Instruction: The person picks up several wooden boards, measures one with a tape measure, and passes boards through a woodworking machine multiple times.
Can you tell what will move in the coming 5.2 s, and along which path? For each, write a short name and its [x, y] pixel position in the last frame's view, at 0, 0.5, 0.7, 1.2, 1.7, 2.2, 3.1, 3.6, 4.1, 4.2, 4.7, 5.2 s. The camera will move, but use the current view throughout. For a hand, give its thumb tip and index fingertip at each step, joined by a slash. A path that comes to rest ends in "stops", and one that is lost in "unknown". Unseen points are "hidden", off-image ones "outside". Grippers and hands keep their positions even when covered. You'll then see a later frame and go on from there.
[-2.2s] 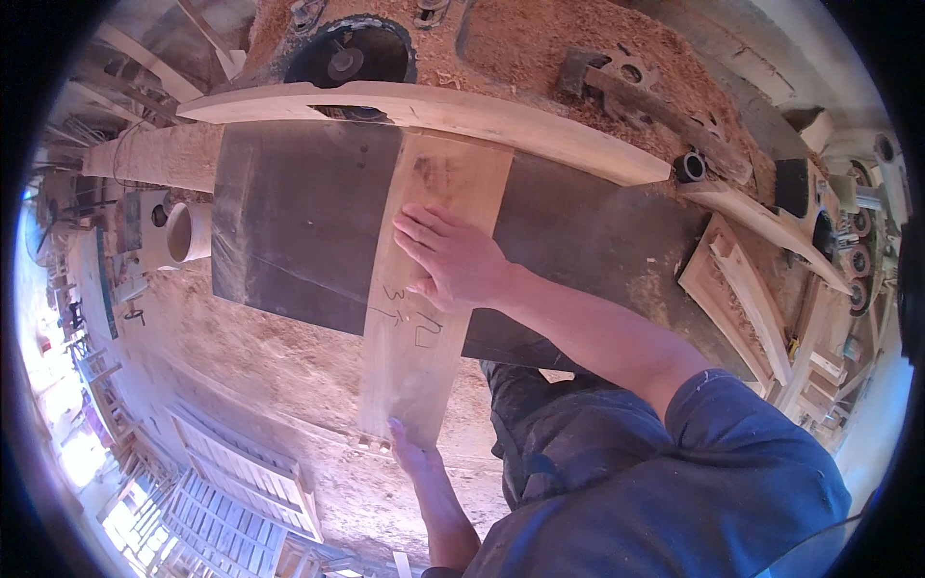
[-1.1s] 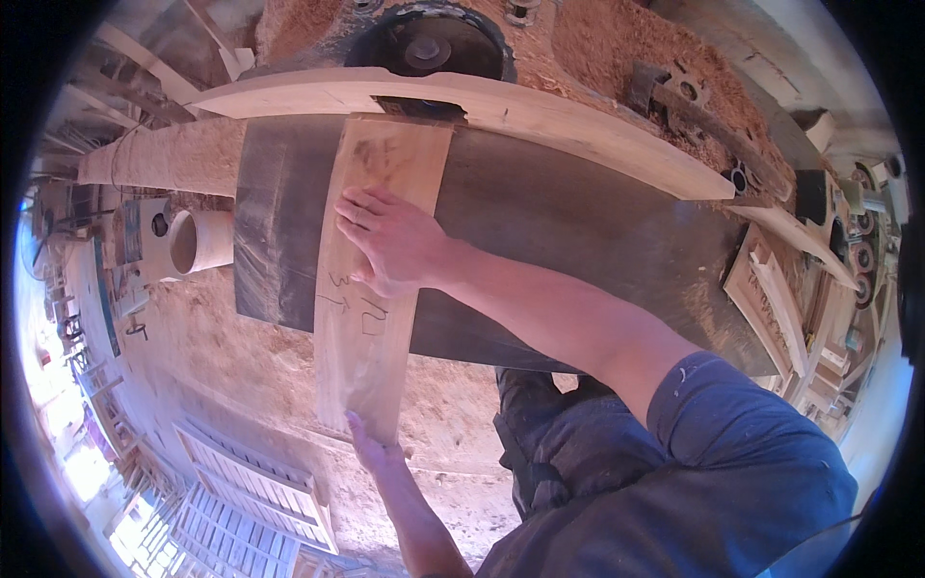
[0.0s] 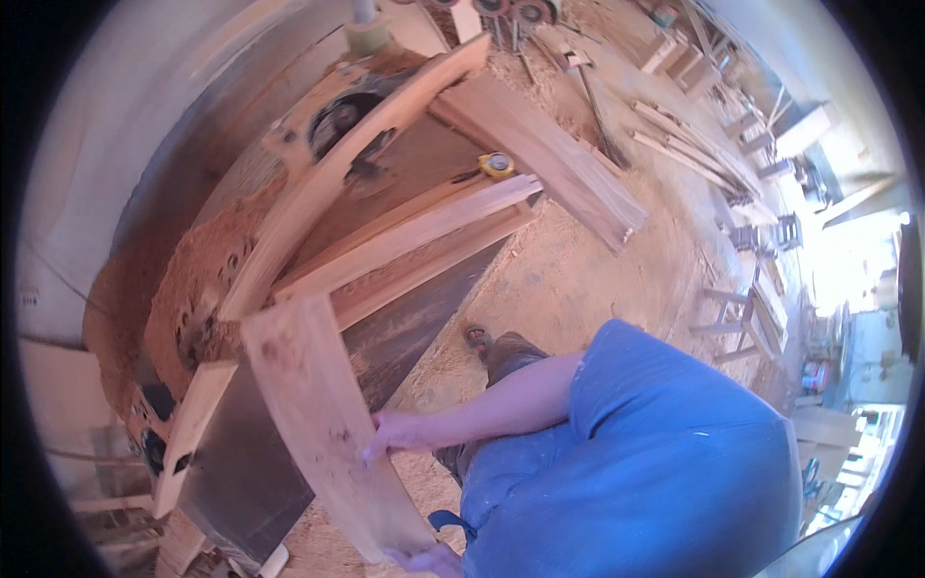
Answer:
wide wooden board with handwritten characters: [332, 431] [561, 237] [626, 231] [568, 211] [448, 267] [410, 263] [325, 401] [316, 352] [336, 330] [355, 322] [394, 133] [387, 121]
left hand: [388, 532]/[391, 520] [454, 333]/[460, 335] [466, 296]/[460, 299] [549, 234]/[539, 232] [421, 271]/[420, 265] [401, 289]/[407, 279] [357, 431]/[371, 427] [331, 386]/[334, 384] [300, 361]/[305, 343] [302, 351]/[306, 331] [406, 220]/[390, 217] [428, 354]/[414, 353]
right hand: [367, 458]/[350, 444] [569, 277]/[566, 257] [637, 264]/[638, 246] [605, 273]/[591, 255] [531, 287]/[521, 278] [538, 288]/[544, 291] [450, 305]/[437, 299] [468, 312]/[466, 302] [483, 274]/[474, 261] [503, 335]/[487, 322] [480, 170]/[474, 168] [503, 168]/[495, 164]

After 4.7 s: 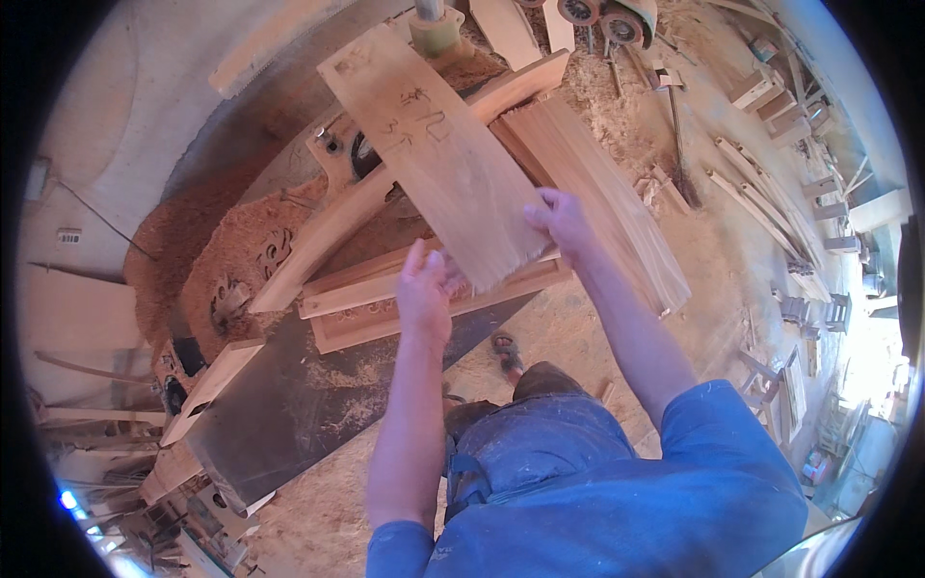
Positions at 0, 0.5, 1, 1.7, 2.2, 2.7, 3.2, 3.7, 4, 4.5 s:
wide wooden board with handwritten characters: [441, 155] [438, 138] [438, 138] [438, 138] [438, 138] [438, 138] [432, 133] [352, 219] [326, 384] [393, 429]
carved wooden panel: [379, 318] [379, 318] [379, 318] [379, 318] [379, 318] [379, 318] [379, 318] [379, 318] [379, 318] [409, 320]
yellow tape measure: hidden hidden hidden [500, 254] [502, 152] [521, 108] [508, 117] [557, 151] [573, 150] [573, 150]
left hand: [434, 254]/[424, 240] [434, 373]/[425, 365] [442, 369]/[428, 357] [486, 262]/[477, 243] [424, 188]/[405, 176] [409, 177]/[389, 174] [426, 172]/[423, 168] [371, 262]/[372, 260] [374, 415]/[370, 409] [409, 451]/[411, 440]
right hand: [524, 210]/[519, 205] [552, 208]/[546, 198] [552, 215]/[540, 196] [515, 270]/[484, 238] [509, 168]/[485, 153] [519, 119]/[506, 112] [509, 128]/[494, 105] [559, 160]/[546, 135] [509, 238]/[485, 205] [494, 292]/[463, 242]

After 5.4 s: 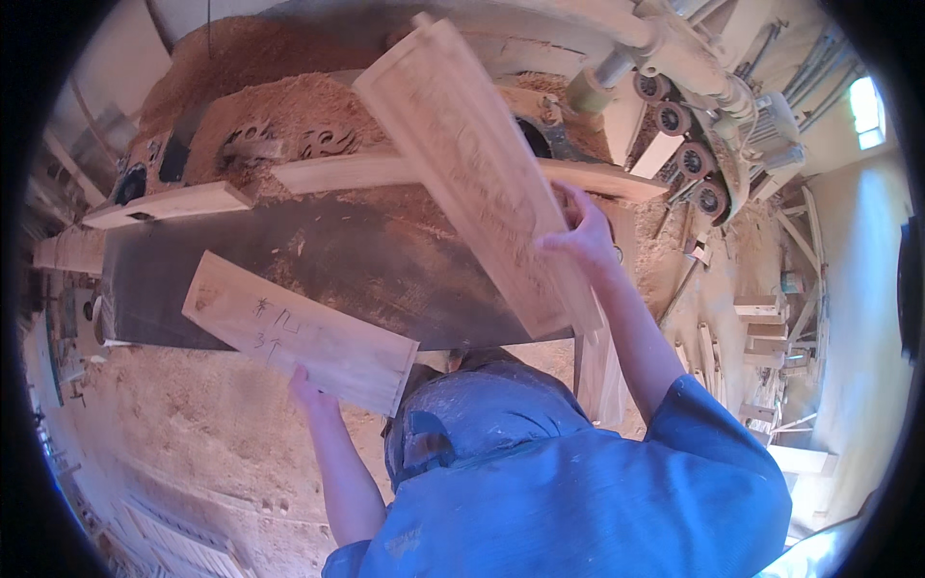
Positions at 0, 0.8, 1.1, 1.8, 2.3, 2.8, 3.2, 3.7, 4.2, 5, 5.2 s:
wide wooden board with handwritten characters: [296, 335] [295, 334] [308, 329] [414, 280] [378, 254] stops
carved wooden panel: [465, 188] [528, 147] [539, 148] [552, 153] [532, 153] [538, 158] [438, 201] [232, 327] [207, 325] [194, 323] [182, 319]
narrow wooden rail with tenon ends: [517, 166] [570, 129] [576, 130] [486, 233] [450, 201] stops
left hand: [299, 365]/[304, 353] [299, 365]/[300, 354] [320, 364]/[312, 347] [441, 322]/[442, 324] [467, 283]/[464, 279] [493, 275]/[475, 264] [426, 239]/[456, 229] [208, 368]/[224, 379] [196, 383]/[186, 394] [193, 418]/[208, 419] [184, 416]/[198, 419]
right hand: [542, 248]/[552, 189] [584, 184]/[592, 145] [604, 184]/[621, 152] [523, 305]/[534, 269] [601, 205]/[607, 203] [597, 206]/[595, 214] [484, 300]/[469, 319] [342, 313]/[340, 304] [205, 307]/[192, 290] [179, 296]/[170, 266] [169, 296]/[160, 266]

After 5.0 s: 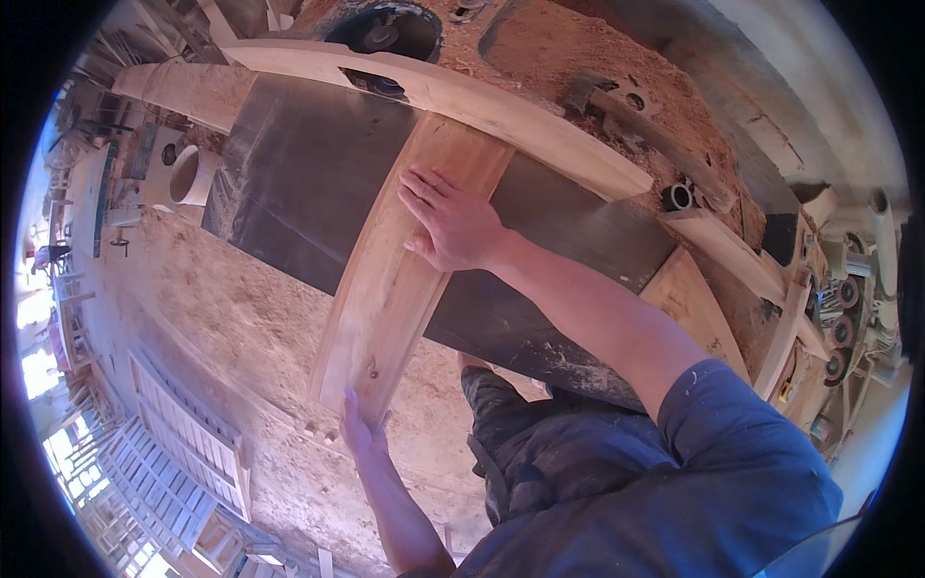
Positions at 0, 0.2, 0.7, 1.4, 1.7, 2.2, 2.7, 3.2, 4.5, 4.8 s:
carved wooden panel: [400, 275] [380, 260] [350, 241] [297, 217] [302, 273] [360, 361] [411, 305] [401, 268] [309, 223] [299, 240]
left hand: [346, 392]/[356, 387] [328, 383]/[338, 382] [301, 367]/[313, 368] [250, 334]/[264, 339] [302, 414]/[314, 399] [296, 451]/[274, 450] [336, 420]/[345, 406] [332, 388]/[339, 380] [250, 336]/[266, 334] [253, 354]/[268, 350]
right hand: [412, 242]/[409, 189] [390, 232]/[386, 178] [353, 215]/[349, 164] [294, 184]/[292, 141] [322, 314]/[319, 280] [407, 368]/[391, 343] [397, 269]/[380, 245] [399, 246]/[398, 197] [297, 198]/[299, 154] [296, 220]/[292, 184]

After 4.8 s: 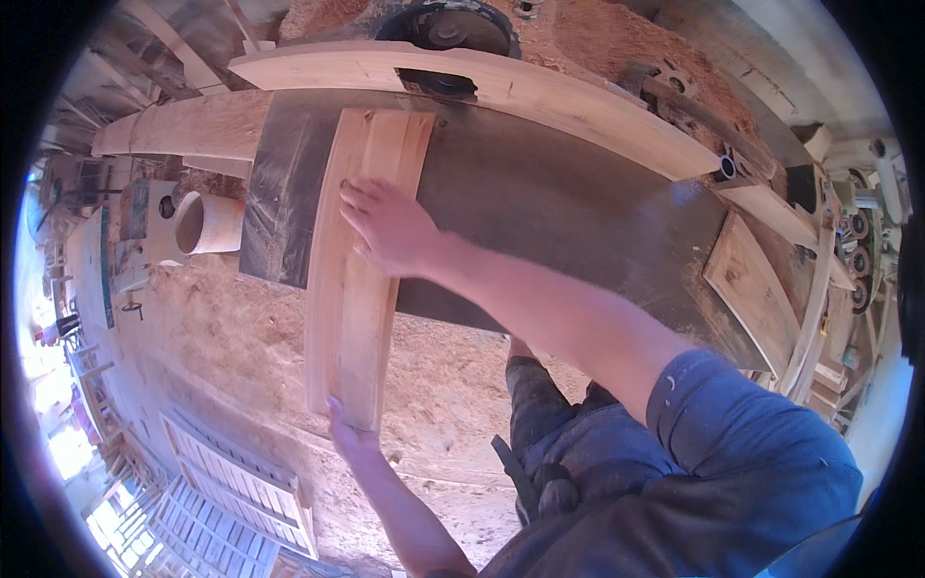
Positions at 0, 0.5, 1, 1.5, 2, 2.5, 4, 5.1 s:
wide wooden board with handwritten characters: [754, 293] [754, 293] [754, 293] [754, 293] [754, 293] [754, 293] [734, 303] [734, 323]
carved wooden panel: [357, 267] [516, 367] [682, 409] [709, 383] [772, 347] [805, 307] [840, 309] [840, 309]
narrow wooden rail with tenon ends: [817, 306] [817, 306] [817, 306] [817, 306] [817, 306] [817, 306] [838, 248] [837, 229]
left hand: [328, 400]/[338, 391] [577, 462]/[573, 441] [526, 340]/[477, 318] [542, 296]/[531, 279] [725, 254]/[691, 231] [715, 317]/[703, 309] [681, 287]/[666, 256] [674, 312]/[655, 309]
right hand: [362, 246]/[350, 206] [575, 412]/[571, 388] [712, 417]/[713, 406] [728, 403]/[726, 392] [768, 405]/[770, 389] [808, 370]/[806, 366] [840, 268]/[850, 253] [772, 364]/[772, 344]

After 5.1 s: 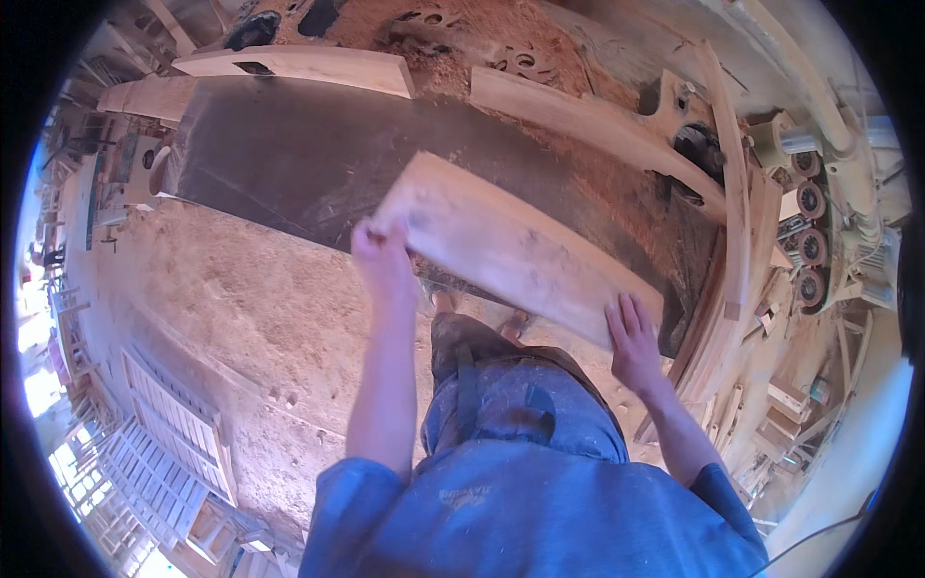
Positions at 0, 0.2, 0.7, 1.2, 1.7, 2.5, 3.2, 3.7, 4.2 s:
wide wooden board with handwritten characters: [517, 253] [489, 187] [411, 339] [380, 191] [385, 152] [356, 133] [331, 129] [305, 122] [284, 116]
left hand: [398, 220]/[386, 219] [371, 134]/[366, 135] [256, 339]/[259, 334] [289, 200]/[254, 204] [315, 123]/[272, 132] [291, 113]/[245, 131] [268, 116]/[231, 129] [245, 115]/[216, 126] [235, 108]/[201, 125]
right hand: [620, 331]/[609, 299] [607, 280]/[582, 238] [517, 368]/[472, 340] [470, 271]/[450, 225] [460, 232]/[453, 194] [437, 202]/[427, 169] [401, 188]/[391, 156] [370, 179]/[358, 148] [337, 168]/[326, 139]

